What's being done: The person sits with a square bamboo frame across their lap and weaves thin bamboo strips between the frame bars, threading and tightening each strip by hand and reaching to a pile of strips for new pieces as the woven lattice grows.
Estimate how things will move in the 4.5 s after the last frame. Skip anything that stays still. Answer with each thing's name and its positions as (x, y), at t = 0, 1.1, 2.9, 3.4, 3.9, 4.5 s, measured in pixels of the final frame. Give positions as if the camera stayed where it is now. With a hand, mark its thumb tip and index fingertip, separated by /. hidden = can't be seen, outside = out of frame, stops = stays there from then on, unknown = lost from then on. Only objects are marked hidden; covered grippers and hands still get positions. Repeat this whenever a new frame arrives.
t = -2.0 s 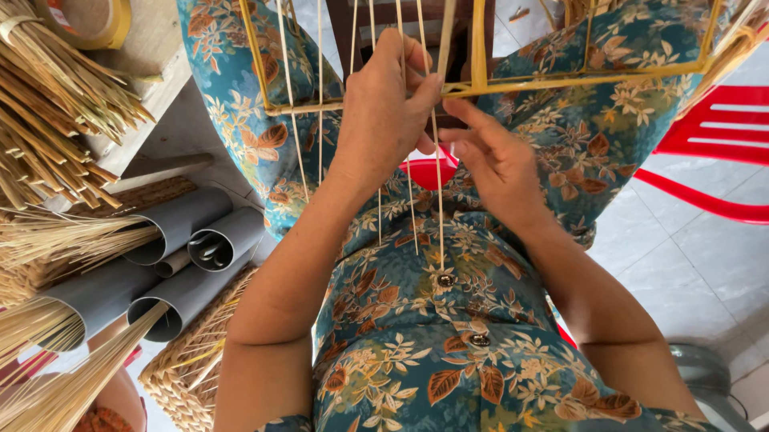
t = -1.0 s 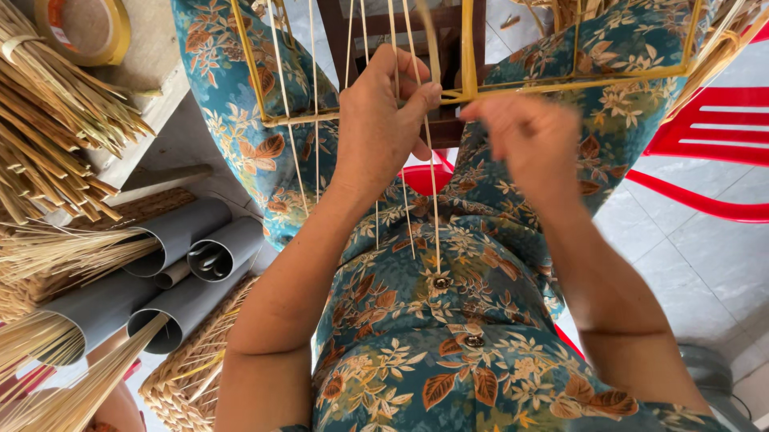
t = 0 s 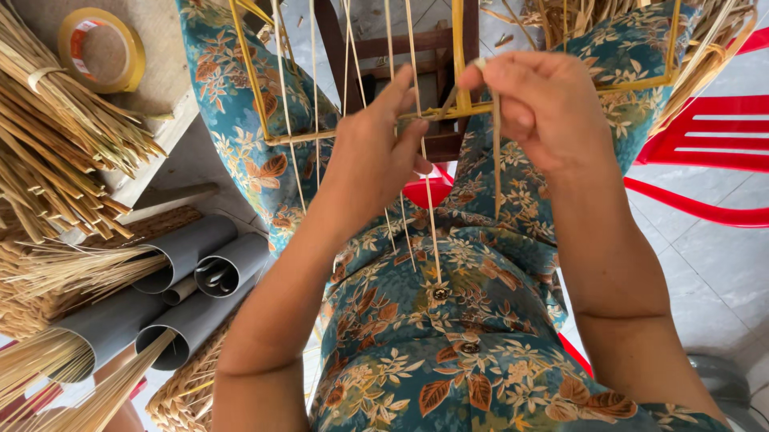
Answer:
yellow rectangular frame with thin ribs: (460, 70) (425, 42) (458, 79) (458, 90) (457, 86) (457, 79)
flat tan weaving strip: (493, 102) (415, 66) (436, 66) (434, 83) (433, 106) (437, 117)
thin pale bamboo stick: hidden hidden (443, 114) (438, 150) (442, 146) (443, 140)
left hand: (421, 121)/(408, 59) (410, 115)/(409, 119) (436, 104)/(427, 103) (431, 105)/(422, 95) (431, 107)/(414, 94) (431, 105)/(442, 105)
right hand: (494, 73)/(474, 84) (608, 175)/(609, 179) (455, 16)/(445, 32) (450, 166)/(444, 177) (446, 186)/(444, 199) (443, 151)/(439, 118)

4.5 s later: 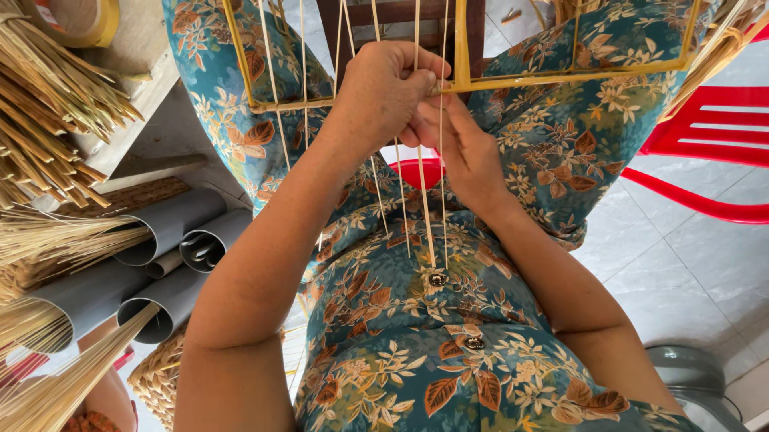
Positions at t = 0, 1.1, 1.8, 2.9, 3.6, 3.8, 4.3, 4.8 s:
yellow rectangular frame with thin ribs: (461, 46) (463, 39) (460, 41) (457, 31) (459, 37) (459, 40) (465, 34) (462, 34)
flat tan weaving strip: (437, 89) (515, 103) (446, 24) (493, 76) (447, 115) (466, 104) (530, 108) (495, 39)
thin pale bamboo stick: (442, 114) (444, 109) (444, 121) (445, 120) (446, 108) (437, 75) (446, 108) (445, 116)
left hand: (431, 74)/(443, 75) (444, 74)/(431, 72) (442, 80)/(437, 104) (448, 92)/(447, 57) (450, 73)/(440, 96) (451, 77)/(448, 87) (463, 83)/(459, 74) (464, 91)/(464, 77)
right hand: (442, 127)/(440, 90) (507, 53)/(487, 75) (454, 126)/(452, 102) (466, 22)/(446, 42) (453, 118)/(441, 116) (481, 111)/(473, 113) (539, 81)/(501, 73) (493, 97)/(507, 51)

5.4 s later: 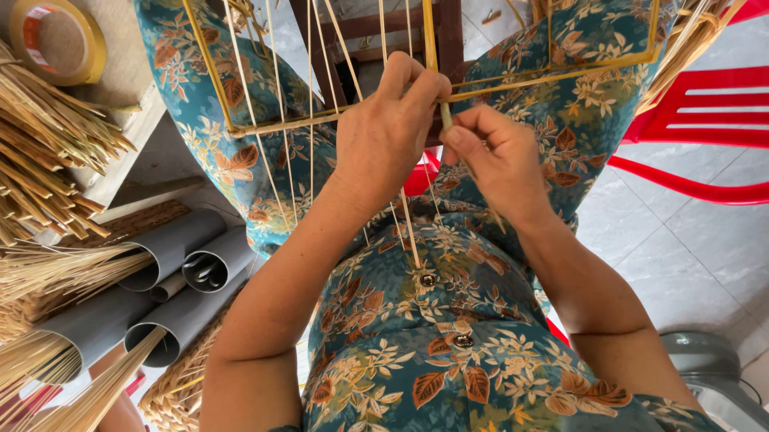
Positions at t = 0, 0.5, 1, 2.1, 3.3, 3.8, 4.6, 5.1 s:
yellow rectangular frame with thin ribs: (430, 48) (427, 40) (430, 41) outside (421, 28) (425, 53) (424, 51) (424, 47)
flat tan weaving strip: (447, 120) (470, 40) (460, 114) outside (462, 31) (458, 50) (451, 52) (445, 42)
thin pale bamboo stick: (421, 126) (421, 124) (420, 118) (413, 136) (424, 139) stops
thin pale bamboo stick: hidden hidden hidden hidden (477, 57) (452, 116) (457, 121) (451, 112)
left hand: (439, 109)/(439, 92) (447, 85)/(436, 75) (434, 112)/(447, 87) (433, 90)/(434, 92) (451, 83)/(441, 75) (450, 80)/(442, 54) (444, 78)/(426, 68) (443, 78)/(445, 31)
right hand: (454, 128)/(450, 133) (476, 107)/(477, 74) (474, 120)/(465, 127) (649, 109)/(642, 118) outside (500, 87)/(491, 88) (462, 140)/(462, 149) (463, 136)/(450, 138)

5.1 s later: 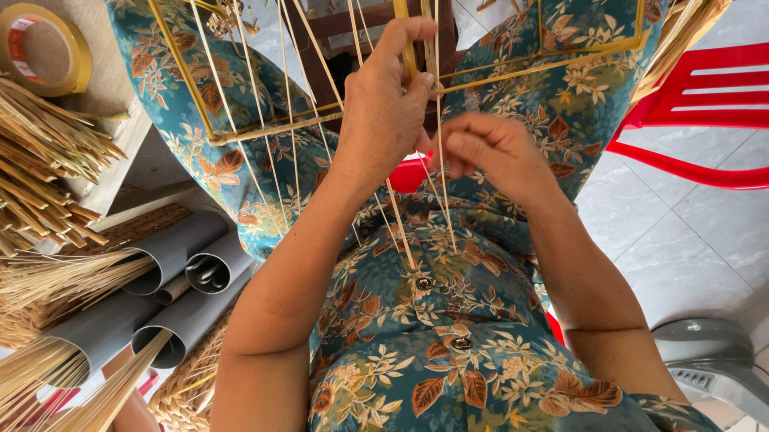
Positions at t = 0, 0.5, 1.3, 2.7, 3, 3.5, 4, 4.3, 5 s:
yellow rectangular frame with thin ribs: (406, 42) (406, 32) (408, 31) (403, 14) (405, 17) outside outside outside outside
flat tan weaving strip: (428, 36) (423, 20) (457, 33) (466, 98) (478, 87) (455, 38) (452, 29) stops
thin pale bamboo stick: (439, 108) (437, 100) (441, 106) (439, 98) (441, 98) (420, 52) (417, 40) (419, 36) (420, 33)
left hand: (428, 73)/(427, 25) (433, 68)/(446, 67) (451, 75)/(430, 74) (444, 73)/(431, 66) (430, 83)/(427, 23) (447, 77)/(448, 83) stops
right hand: (453, 132)/(440, 135) (434, 69)/(427, 41) (503, 79)/(479, 100) (475, 102)/(468, 113) (500, 91)/(484, 110) (643, 48)/(604, 44) (637, 79)/(649, 76) (652, 67)/(657, 71) (685, 76)/(681, 77)

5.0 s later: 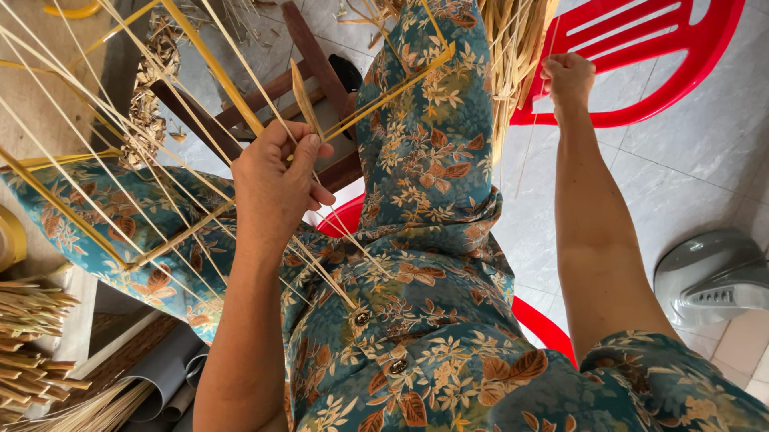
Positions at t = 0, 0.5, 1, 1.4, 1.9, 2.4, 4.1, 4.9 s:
yellow rectangular frame with thin ribs: (219, 72) (218, 72) (218, 71) (215, 68) (215, 69) (214, 68) (277, 131) (264, 119)
flat tan weaving strip: (304, 100) (302, 100) (303, 99) (300, 99) (299, 97) (302, 98) (316, 118) (314, 111)
thin pale bamboo stick: (298, 198) (298, 199) (300, 201) (299, 199) (301, 201) (301, 199) (319, 211) (316, 206)
thin pale bamboo stick: (276, 114) (274, 114) (275, 115) (274, 115) (275, 116) (274, 114) (315, 167) (316, 161)
thin pale bamboo stick: hidden hidden hidden hidden hidden (525, 39) (340, 165) (349, 167)
left hand: (314, 136)/(317, 138) (313, 136)/(316, 140) (313, 136)/(317, 140) (311, 135)/(315, 140) (309, 135)/(314, 139) (312, 136)/(316, 139) (314, 129)/(308, 123) (315, 130)/(307, 94)
right hand: (543, 48)/(541, 50) (496, 36)/(511, 44) (534, 47)/(536, 45) (551, 43)/(549, 45) (555, 39)/(555, 32) (496, 45)/(503, 53) (352, 79)/(354, 100) (367, 182)/(360, 185)

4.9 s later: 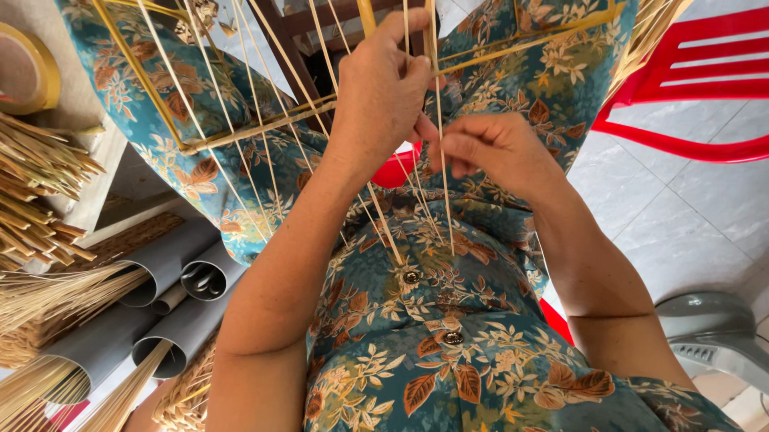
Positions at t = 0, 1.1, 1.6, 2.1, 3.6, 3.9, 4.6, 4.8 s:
yellow rectangular frame with thin ribs: (370, 26) (366, 4) (367, 7) outside outside outside outside outside
flat tan weaving strip: (429, 36) (455, 71) (453, 24) (466, 73) (481, 43) (501, 31) (501, 30) (493, 47)
thin pale bamboo stick: (392, 146) (385, 126) (391, 138) (390, 129) (442, 50) (455, 50) (456, 52) (441, 73)
thin pale bamboo stick: (408, 96) (407, 70) (410, 78) (413, 58) (469, 31) (484, 31) (480, 37) (468, 58)
thin pale bamboo stick: (439, 114) (440, 90) (442, 87) (442, 80) (472, 29) (486, 23) (482, 29) (470, 54)
tied bundle of dried strips: (36, 144) (36, 144) (36, 144) (36, 144) (36, 144) (36, 144) outside outside
left hand: (423, 59)/(427, 13) (442, 63)/(428, 48) (448, 49)/(423, 50) (420, 69)/(403, 18) outside outside outside outside
right hand: (447, 137)/(437, 138) (476, 70)/(466, 90) (459, 71)/(471, 11) (482, 71)/(480, 83) (489, 20)/(496, 37) (510, 10)/(511, 13) (517, 10)/(520, 1) (506, 26)/(505, 14)

